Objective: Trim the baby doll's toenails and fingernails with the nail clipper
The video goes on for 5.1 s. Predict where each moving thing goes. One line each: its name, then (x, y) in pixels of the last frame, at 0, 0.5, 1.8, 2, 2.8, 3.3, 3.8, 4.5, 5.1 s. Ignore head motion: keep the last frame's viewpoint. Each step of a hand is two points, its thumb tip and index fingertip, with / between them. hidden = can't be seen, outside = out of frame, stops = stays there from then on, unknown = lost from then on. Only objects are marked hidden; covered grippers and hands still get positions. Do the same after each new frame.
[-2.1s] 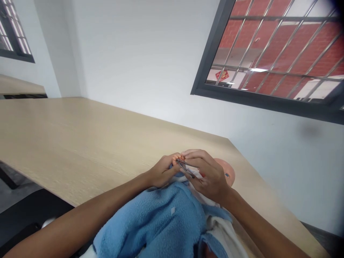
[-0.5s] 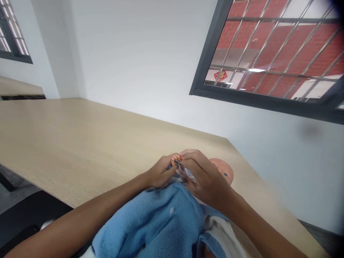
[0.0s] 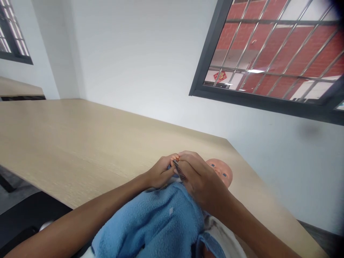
baby doll in blue overalls: (176, 209) (176, 208) (177, 208) (177, 209) (176, 208) (178, 207) (194, 205) stops
metal nail clipper: (179, 169) (196, 154) (192, 153) (191, 154) (190, 157) (198, 147) (194, 148) (189, 148) (189, 147)
right hand: (183, 171)/(176, 174) (192, 158)/(194, 154) (183, 162)/(188, 154) (183, 165)/(187, 156) (179, 162)/(187, 160) (188, 149)/(195, 152) (183, 151)/(187, 153) (180, 149)/(185, 155) (178, 152)/(183, 153)

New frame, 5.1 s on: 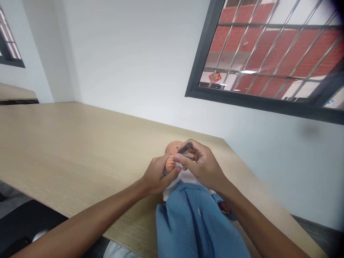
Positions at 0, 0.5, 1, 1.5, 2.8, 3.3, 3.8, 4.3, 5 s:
metal nail clipper: (184, 149) (185, 149) (186, 150) (184, 150) (186, 152) (222, 152) (233, 190) (214, 186) (204, 179)
left hand: (179, 168)/(176, 166) (179, 167)/(178, 166) (180, 168)/(179, 166) (179, 169)/(177, 167) (180, 169)/(179, 167) (181, 175)/(181, 174) (183, 177)/(181, 174) (179, 178)/(177, 179) (187, 193)/(184, 193)
right hand: (174, 155)/(180, 155) (175, 154)/(180, 155) (177, 154)/(180, 155) (174, 154)/(180, 154) (179, 154)/(180, 156) (216, 156)/(216, 158) (216, 187)/(230, 202) (204, 180)/(210, 191) (202, 176)/(205, 180)

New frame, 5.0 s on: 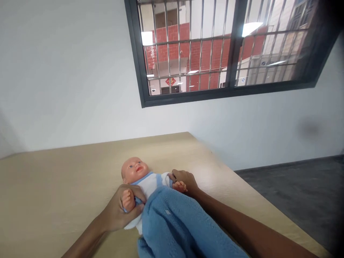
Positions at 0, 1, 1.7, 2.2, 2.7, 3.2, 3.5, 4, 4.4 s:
baby doll in blue overalls: (164, 211) (181, 217) (174, 217) (179, 218) (176, 221) stops
metal nail clipper: (173, 177) (162, 158) (161, 145) (155, 151) (139, 156) (144, 154) (140, 158) stops
left hand: (145, 205)/(143, 206) (168, 254)/(177, 207) (160, 171)/(151, 156) (165, 171)/(161, 172) stops
right hand: (169, 176)/(174, 178) (154, 170)/(157, 165) (153, 145)/(155, 144) (148, 155)/(155, 146) (129, 161)/(143, 156) (140, 163)/(149, 158) (138, 170)/(151, 156) (138, 164)/(148, 160) (137, 167)/(150, 158)

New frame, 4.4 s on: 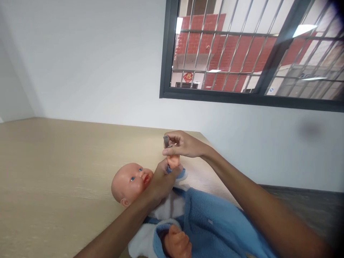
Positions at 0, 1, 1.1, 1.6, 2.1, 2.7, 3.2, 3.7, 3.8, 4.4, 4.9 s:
right hand: (163, 154)/(174, 148) (161, 156)/(174, 148) (161, 155)/(175, 148) (159, 160)/(176, 148) (159, 161)/(176, 149) (161, 160)/(177, 148) (160, 156)/(175, 149) stops

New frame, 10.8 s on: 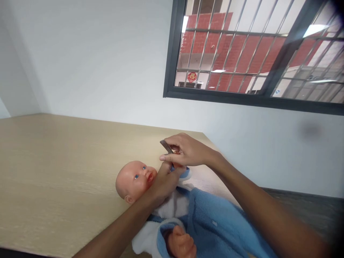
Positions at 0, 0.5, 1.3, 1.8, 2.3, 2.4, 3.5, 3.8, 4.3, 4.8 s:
metal nail clipper: (167, 147) (166, 147) (164, 149) (166, 149) (168, 147) (169, 145) (168, 143) (172, 137) (176, 137) (175, 138)
left hand: (184, 164)/(182, 164) (184, 165)/(181, 165) (185, 165)/(182, 164) (185, 166)/(184, 164) (185, 166)/(183, 164) (185, 166)/(185, 164) (184, 163)/(183, 159) (185, 163)/(182, 156) (184, 160)/(179, 150) (173, 149)/(178, 149)
right hand: (161, 158)/(179, 152) (161, 157)/(178, 152) (159, 161)/(175, 155) (161, 160)/(178, 154) (163, 158)/(182, 151) (164, 156)/(183, 150) (163, 153)/(181, 149) (164, 148)/(175, 147) (167, 146)/(176, 148) (167, 148)/(173, 147)

